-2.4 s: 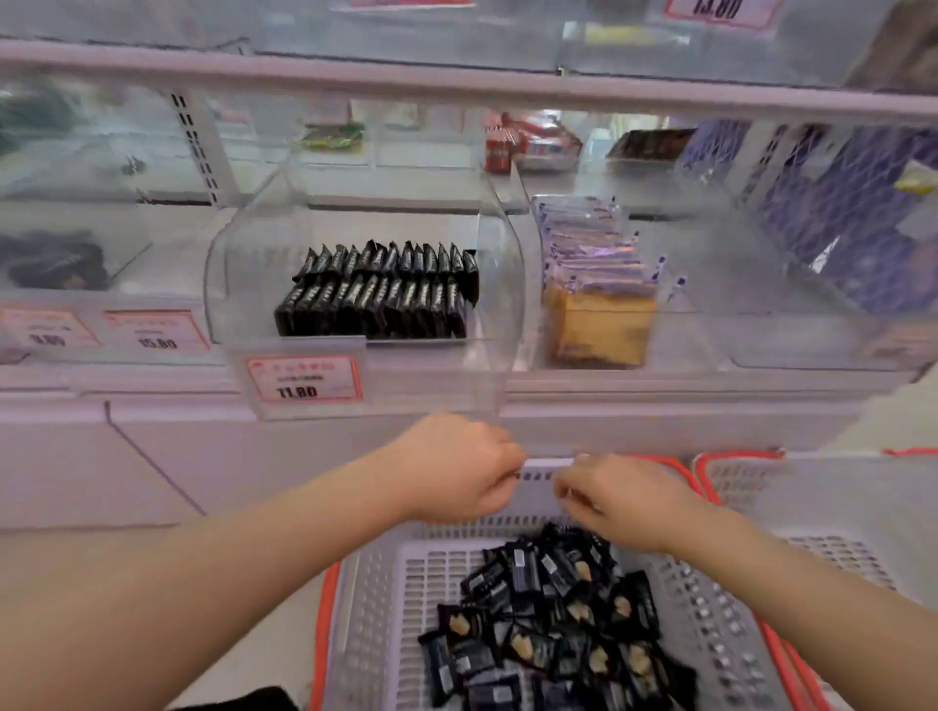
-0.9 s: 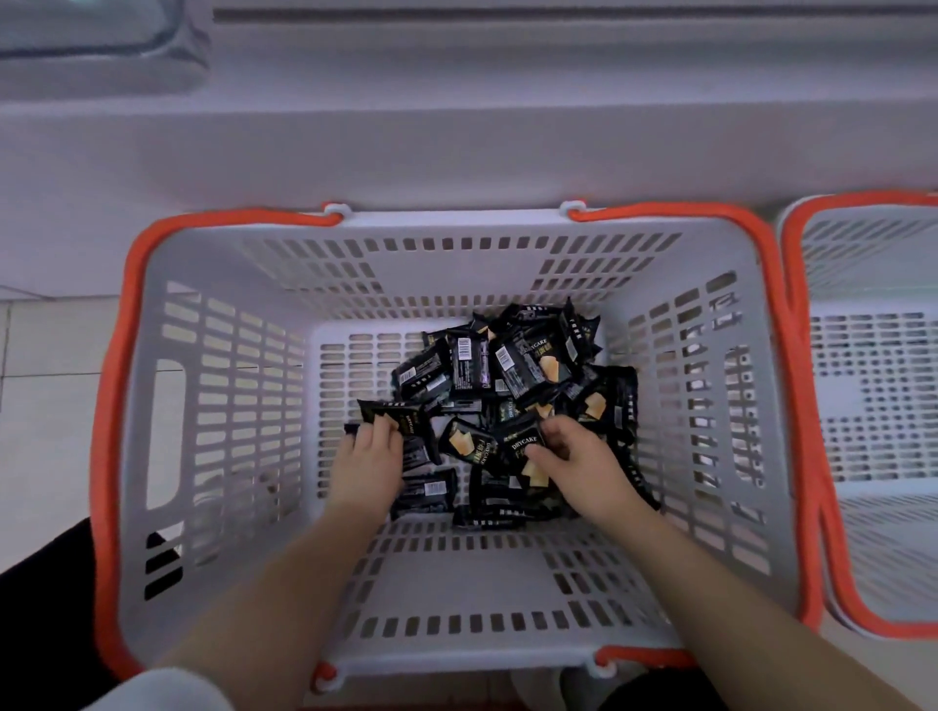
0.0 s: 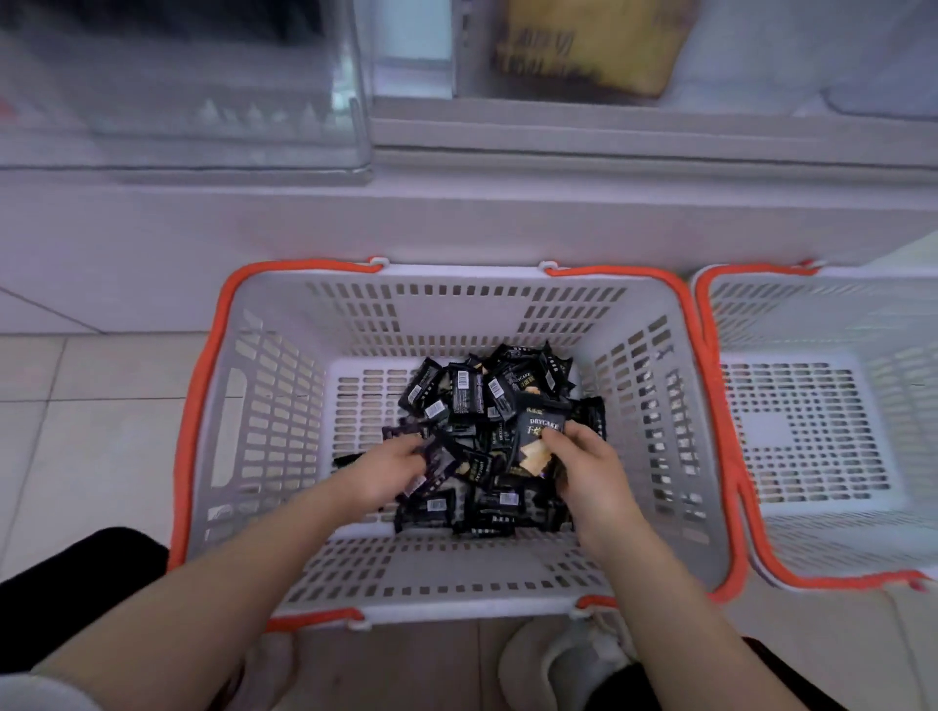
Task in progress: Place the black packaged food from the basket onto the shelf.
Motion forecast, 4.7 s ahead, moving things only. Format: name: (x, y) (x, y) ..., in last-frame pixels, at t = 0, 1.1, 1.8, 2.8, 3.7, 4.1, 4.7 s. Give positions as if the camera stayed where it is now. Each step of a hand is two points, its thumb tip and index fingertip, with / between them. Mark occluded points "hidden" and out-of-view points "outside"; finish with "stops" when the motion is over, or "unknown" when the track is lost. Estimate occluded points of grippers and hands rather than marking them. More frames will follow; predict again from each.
bunch of black snack packets: (536, 437) (150, 483) outside outside outside outside outside
left hand: (424, 457)/(433, 463) (214, 288)/(312, 464) outside outside outside outside (344, 362)/(360, 336)
right hand: (539, 429)/(536, 430) (191, 516)/(171, 414) unknown

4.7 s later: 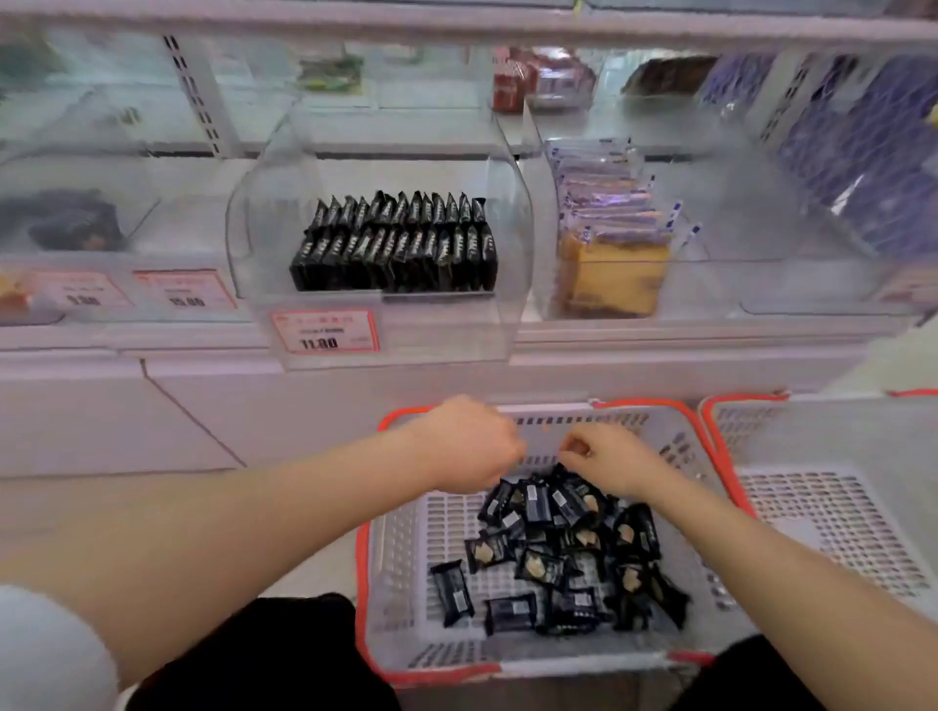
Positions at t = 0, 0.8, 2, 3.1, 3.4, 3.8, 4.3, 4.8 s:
bunch of black snack packets: hidden (576, 489) (591, 524) (582, 527) (599, 540) (596, 542) (589, 540) (571, 542)
left hand: (510, 457)/(509, 444) (489, 572)/(489, 553) (560, 507)/(564, 515) (562, 529)/(578, 542) (569, 586)/(566, 572) (546, 591)/(555, 553) (530, 582)/(527, 549) (575, 538)/(568, 545)
right hand: (558, 451)/(559, 454) (573, 517)/(572, 499) (586, 512)/(574, 520) (576, 527)/(578, 517) (597, 545)/(599, 530) (595, 545)/(595, 529) (590, 537)/(592, 522) (576, 535)/(574, 526)

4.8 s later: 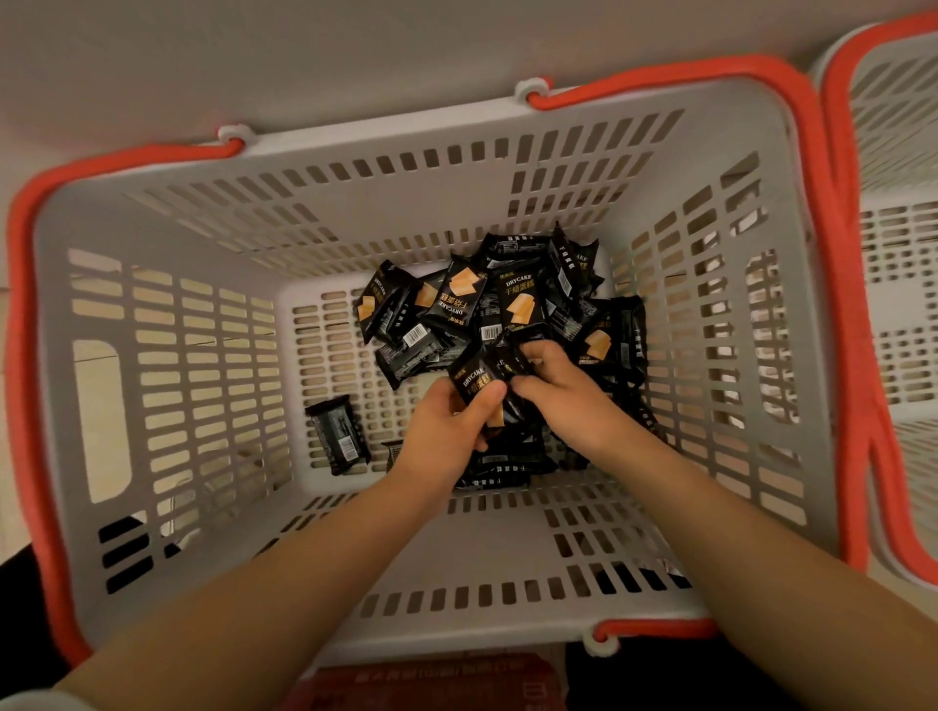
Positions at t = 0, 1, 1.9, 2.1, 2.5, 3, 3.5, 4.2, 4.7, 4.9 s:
bunch of black snack packets: (494, 381) (524, 355) hidden hidden hidden hidden hidden hidden hidden hidden
left hand: (496, 379)/(491, 382) (423, 389)/(446, 392) unknown
right hand: (502, 371)/(505, 350) (533, 347)/(515, 321) unknown

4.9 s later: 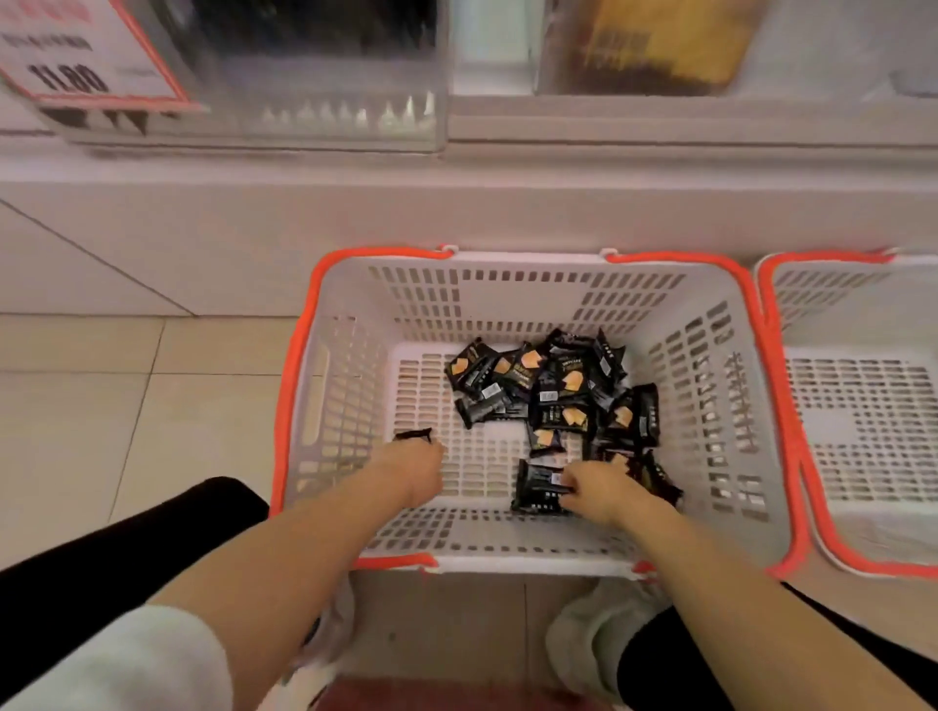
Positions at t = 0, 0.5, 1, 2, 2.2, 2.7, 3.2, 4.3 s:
black snack packet: (413, 438) (419, 453) (429, 447) (482, 452) (490, 449) hidden hidden hidden
bunch of black snack packets: (541, 485) (535, 478) (541, 427) (501, 449) (502, 450) (544, 433) (552, 417) (461, 438)
left hand: (439, 469)/(432, 457) (424, 465)/(411, 460) (435, 442)/(436, 453) (489, 424)/(494, 430) (496, 407)/(506, 435) (486, 413)/(474, 391) (498, 427)/(486, 417) (472, 439)/(452, 426)
right hand: (558, 496)/(566, 490) (541, 478)/(537, 467) (537, 432)/(531, 425) (507, 442)/(499, 427) (502, 453)/(505, 433) (540, 427)/(542, 419) (548, 412)/(545, 408) (560, 480)/(554, 464)

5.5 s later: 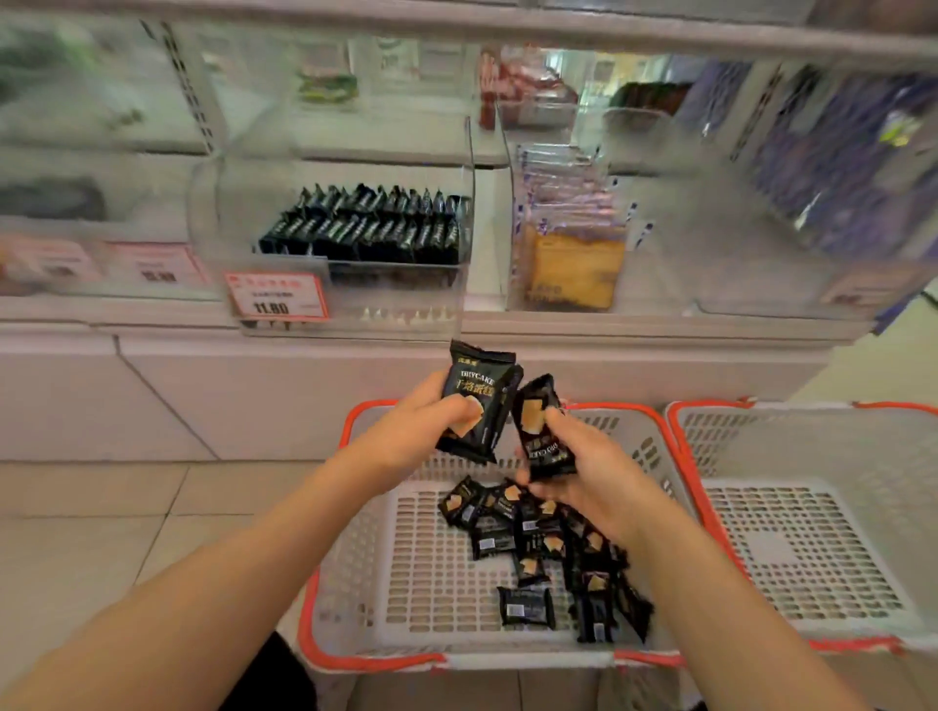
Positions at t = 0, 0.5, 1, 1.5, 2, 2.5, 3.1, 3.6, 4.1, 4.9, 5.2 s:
bunch of black snack packets: (478, 402) (471, 405) (463, 339) (360, 230) (390, 272) (369, 292) (361, 287) (355, 285) (355, 280) (347, 285) hidden
left hand: (481, 407)/(487, 391) (452, 431)/(496, 368) (442, 345)/(459, 304) (320, 210)/(332, 220) (295, 254)/(318, 247) (336, 274)/(302, 275) (320, 274)/(306, 260) (314, 273)/(299, 256) (280, 234)/(278, 262) (488, 503)/(489, 499) (506, 602)/(508, 600)
right hand: (534, 412)/(517, 427) (498, 412)/(481, 387) (502, 297)/(472, 294) (314, 213)/(314, 205) (346, 261)/(375, 262) (309, 252)/(352, 269) (324, 287)/(337, 254) (333, 303)/(342, 269) (349, 280)/(375, 292) (544, 531)/(560, 528) (595, 594)/(588, 580)

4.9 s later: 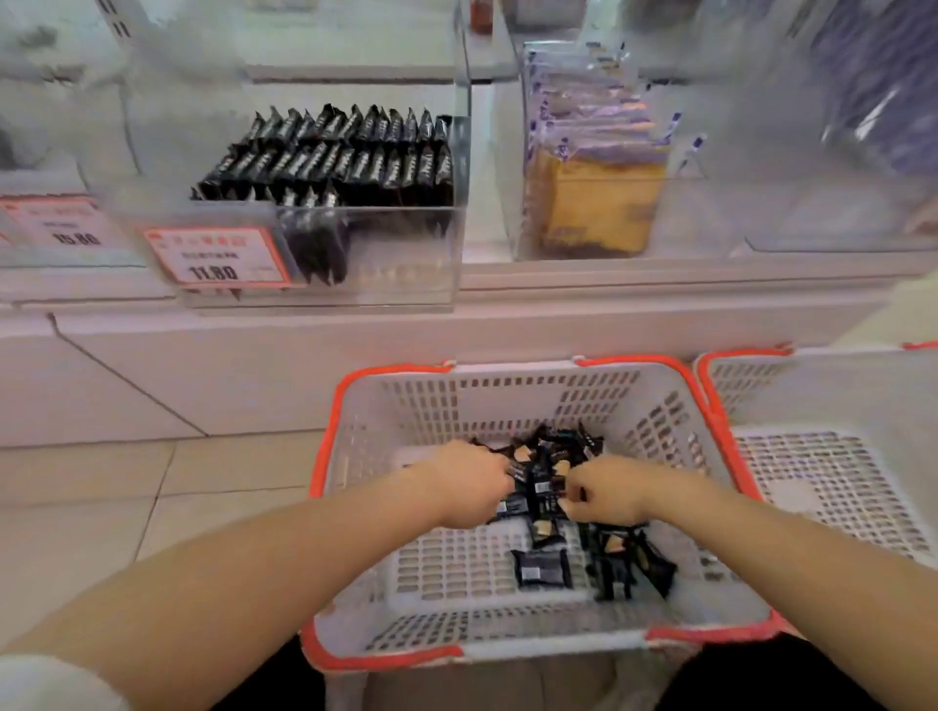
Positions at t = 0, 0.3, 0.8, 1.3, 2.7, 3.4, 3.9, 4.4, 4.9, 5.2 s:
bunch of black snack packets: (541, 569) (541, 569) (541, 569) (555, 569) (543, 514) (559, 551) (507, 563) (509, 548) (542, 483) (543, 437)
black snack packet: (611, 575) (611, 575) (611, 575) (610, 539) (601, 495) (571, 543) hidden hidden hidden hidden
black snack packet: hidden hidden hidden hidden (607, 544) (607, 544) (607, 544) (586, 533) (687, 433) (707, 411)
left hand: (501, 484)/(501, 476) (523, 576)/(524, 571) (519, 568)/(532, 537) (540, 583)/(541, 550) (542, 499)/(541, 494) (574, 530)/(570, 529) (519, 553)/(499, 542) (516, 537)/(505, 540) (552, 471)/(541, 469) (556, 429)/(538, 414)
right hand: (565, 510)/(581, 502) (616, 561)/(608, 545) (611, 549)/(607, 532) (612, 541)/(610, 524) (603, 484)/(597, 480) (569, 535)/(565, 503) (617, 558)/(586, 546) (598, 545)/(578, 531) (675, 404)/(628, 423) (664, 391)/(644, 408)

